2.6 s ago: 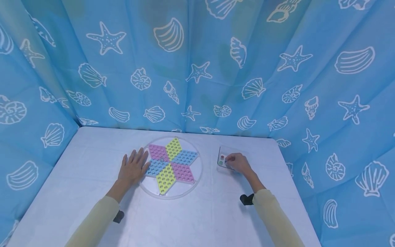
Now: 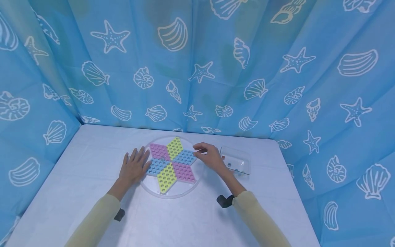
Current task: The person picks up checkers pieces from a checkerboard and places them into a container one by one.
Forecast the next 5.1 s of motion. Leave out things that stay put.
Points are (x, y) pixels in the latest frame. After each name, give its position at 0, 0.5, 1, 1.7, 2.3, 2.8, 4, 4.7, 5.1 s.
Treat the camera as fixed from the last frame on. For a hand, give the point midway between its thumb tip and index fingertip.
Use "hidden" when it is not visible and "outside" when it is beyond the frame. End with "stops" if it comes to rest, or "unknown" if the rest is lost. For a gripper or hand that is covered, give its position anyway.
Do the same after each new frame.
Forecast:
pale glass marble: hidden hidden hidden (163, 159) (163, 158) (162, 158) (171, 153) (188, 149) (197, 149)
right hand: (197, 149) (184, 152) (176, 154) (168, 156) (167, 156) (166, 157) (175, 151) (190, 147) (199, 148)

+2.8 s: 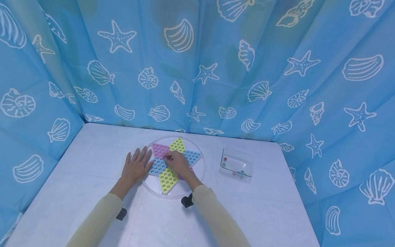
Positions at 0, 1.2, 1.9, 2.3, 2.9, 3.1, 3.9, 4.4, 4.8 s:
pale glass marble: (164, 158) (174, 154) (190, 150) (200, 150) (215, 150) (218, 152) (228, 159) (229, 163) (229, 163)
right hand: (169, 157) (178, 152) (193, 148) (202, 148) (216, 148) (220, 150) (231, 157) (231, 161) (231, 162)

